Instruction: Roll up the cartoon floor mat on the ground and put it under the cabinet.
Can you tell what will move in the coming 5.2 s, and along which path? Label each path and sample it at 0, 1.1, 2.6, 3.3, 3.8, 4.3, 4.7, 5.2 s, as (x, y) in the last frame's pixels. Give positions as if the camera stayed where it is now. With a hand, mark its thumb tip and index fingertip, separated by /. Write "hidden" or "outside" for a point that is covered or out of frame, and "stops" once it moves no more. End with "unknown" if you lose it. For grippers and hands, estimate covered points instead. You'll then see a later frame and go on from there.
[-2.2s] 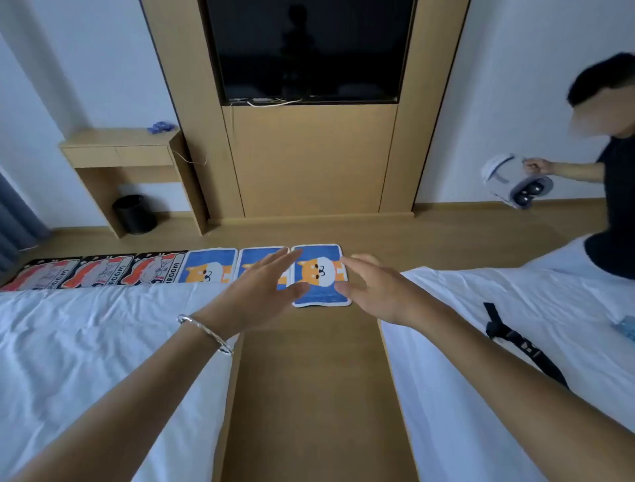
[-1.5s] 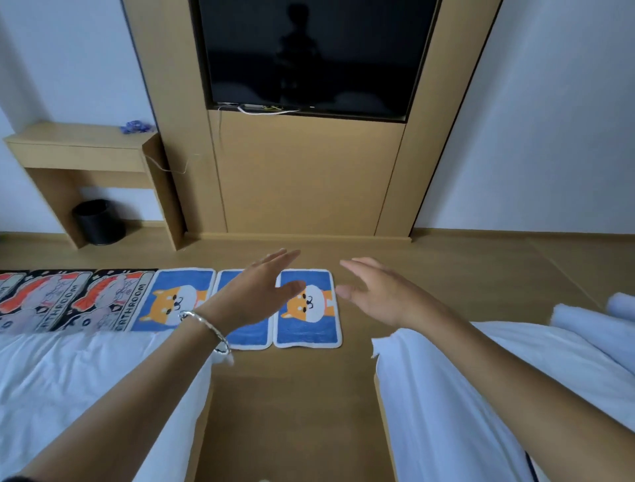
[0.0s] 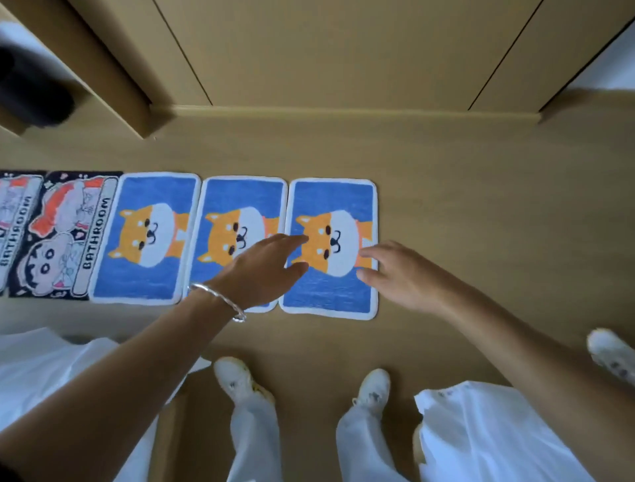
blue shiba dog floor mat: (331, 246) (331, 246) (330, 245) (331, 248) (331, 254) (331, 251) (330, 248) (329, 267)
left hand: (307, 257)/(309, 227) (312, 305)/(314, 293) (309, 294)/(311, 288) (308, 301)/(309, 294) (315, 293)/(318, 288) (311, 299)/(319, 285) (315, 291)/(323, 276) (317, 308)/(321, 299)
right hand: (358, 266)/(359, 255) (331, 307)/(335, 295) (344, 296)/(346, 295) (349, 307)/(350, 299) (344, 293)/(346, 293) (342, 289)/(347, 287) (350, 301)/(344, 284) (342, 309)/(339, 302)

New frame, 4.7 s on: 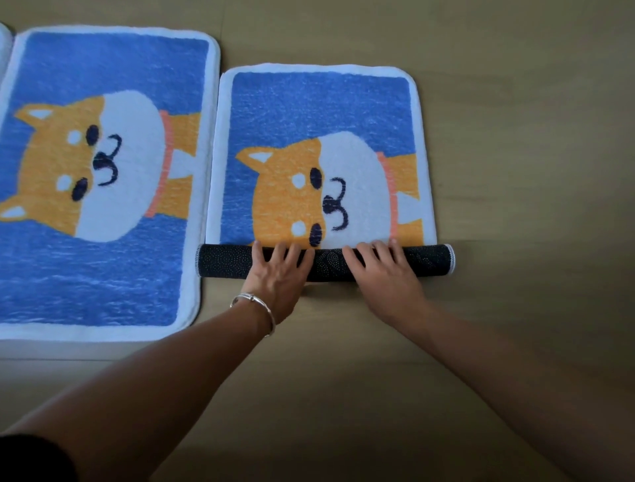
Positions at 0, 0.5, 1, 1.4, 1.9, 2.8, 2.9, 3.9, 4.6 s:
blue shiba dog floor mat: (323, 181) (324, 224) (322, 220) (322, 211) (322, 197) (317, 278) (318, 277) (314, 252) (311, 224)
left hand: (293, 278)/(311, 240) (300, 321)/(310, 296) (298, 331)/(312, 277) (311, 313)/(318, 244) (309, 292)/(322, 234) (298, 353)/(311, 300) (296, 341)/(310, 299) (302, 311)/(310, 232) (297, 253)/(305, 196)
right hand: (379, 298)/(360, 259) (363, 319)/(352, 302) (334, 308)/(334, 292) (337, 331)/(344, 268) (341, 319)/(341, 244) (354, 324)/(324, 298) (356, 326)/(326, 290) (358, 339)/(338, 264) (347, 243)/(319, 196)

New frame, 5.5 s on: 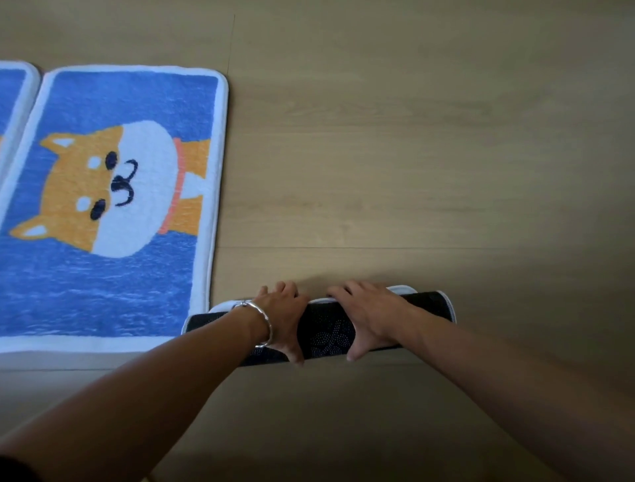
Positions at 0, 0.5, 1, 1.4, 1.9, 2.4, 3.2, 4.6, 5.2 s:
blue shiba dog floor mat: (321, 326) (319, 270) (312, 329) outside hidden hidden hidden hidden hidden
left hand: (301, 363)/(307, 301) (302, 296)/(302, 247) (281, 370)/(291, 304) (324, 27)/outside unknown
right hand: (345, 358)/(331, 296) (341, 291)/(342, 247) (339, 352)/(340, 303) outside unknown

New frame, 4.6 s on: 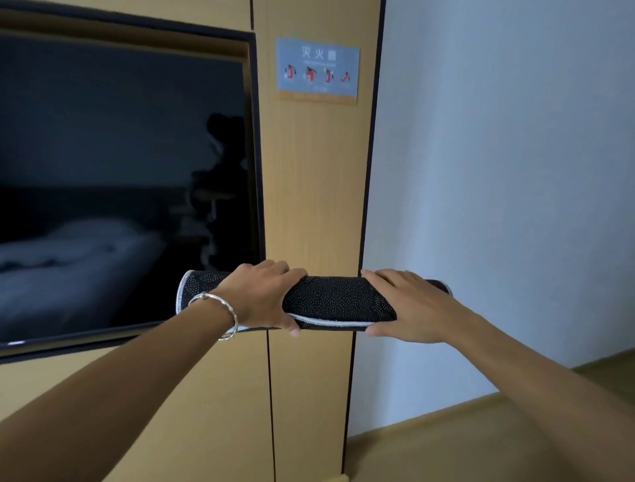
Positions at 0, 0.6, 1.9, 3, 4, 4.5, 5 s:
blue shiba dog floor mat: (317, 301) (315, 322) (330, 454) outside outside stops
left hand: (306, 329)/(309, 272) (305, 340)/(311, 302) (322, 466)/(319, 438) outside outside (325, 347)/(329, 343) (318, 358)/(324, 352)
right hand: (363, 327)/(358, 265) (359, 334)/(342, 306) (357, 459)/(343, 435) outside outside (354, 344)/(349, 344) (339, 336)/(326, 336)

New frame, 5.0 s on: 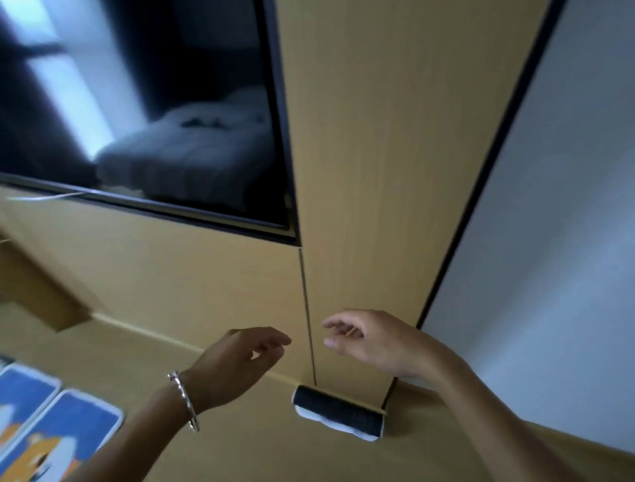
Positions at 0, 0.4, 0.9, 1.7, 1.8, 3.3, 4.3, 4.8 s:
left hand: (285, 348)/(297, 344) (128, 390)/(145, 376) outside outside outside outside outside outside
right hand: (322, 337)/(318, 320) (206, 362)/(207, 343) outside outside outside outside outside outside

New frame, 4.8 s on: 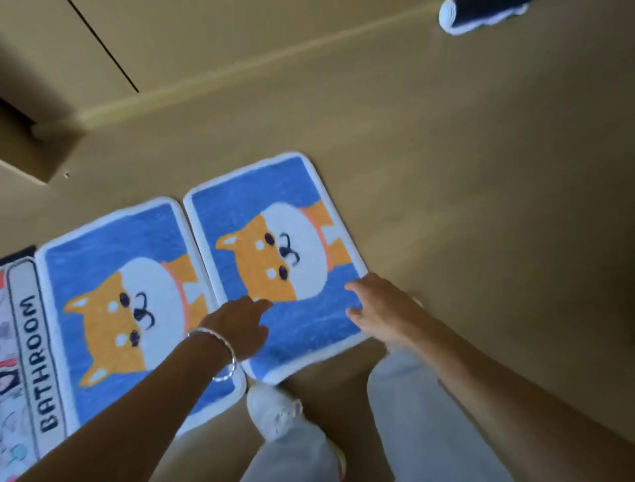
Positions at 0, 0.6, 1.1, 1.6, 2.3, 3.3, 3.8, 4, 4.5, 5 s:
blue shiba dog floor mat: (278, 258) (278, 258) (288, 250) (293, 252) stops
left hand: (268, 320)/(272, 294) (299, 357)/(291, 317) (279, 354)/(291, 321) (281, 381)/(291, 367) (283, 356)/(285, 351) (282, 337)/(285, 332) (288, 351)/(287, 329) (285, 341)/(288, 331) (283, 334)/(289, 318) (279, 317)/(287, 307)
right hand: (347, 302)/(348, 284) (352, 339)/(347, 322) (356, 350)/(344, 326) (331, 335)/(334, 335) (338, 333)/(335, 329) (336, 329)/(343, 323) (333, 324)/(341, 319) (332, 320)/(339, 314) (331, 311)/(335, 298) (334, 320)/(329, 301)

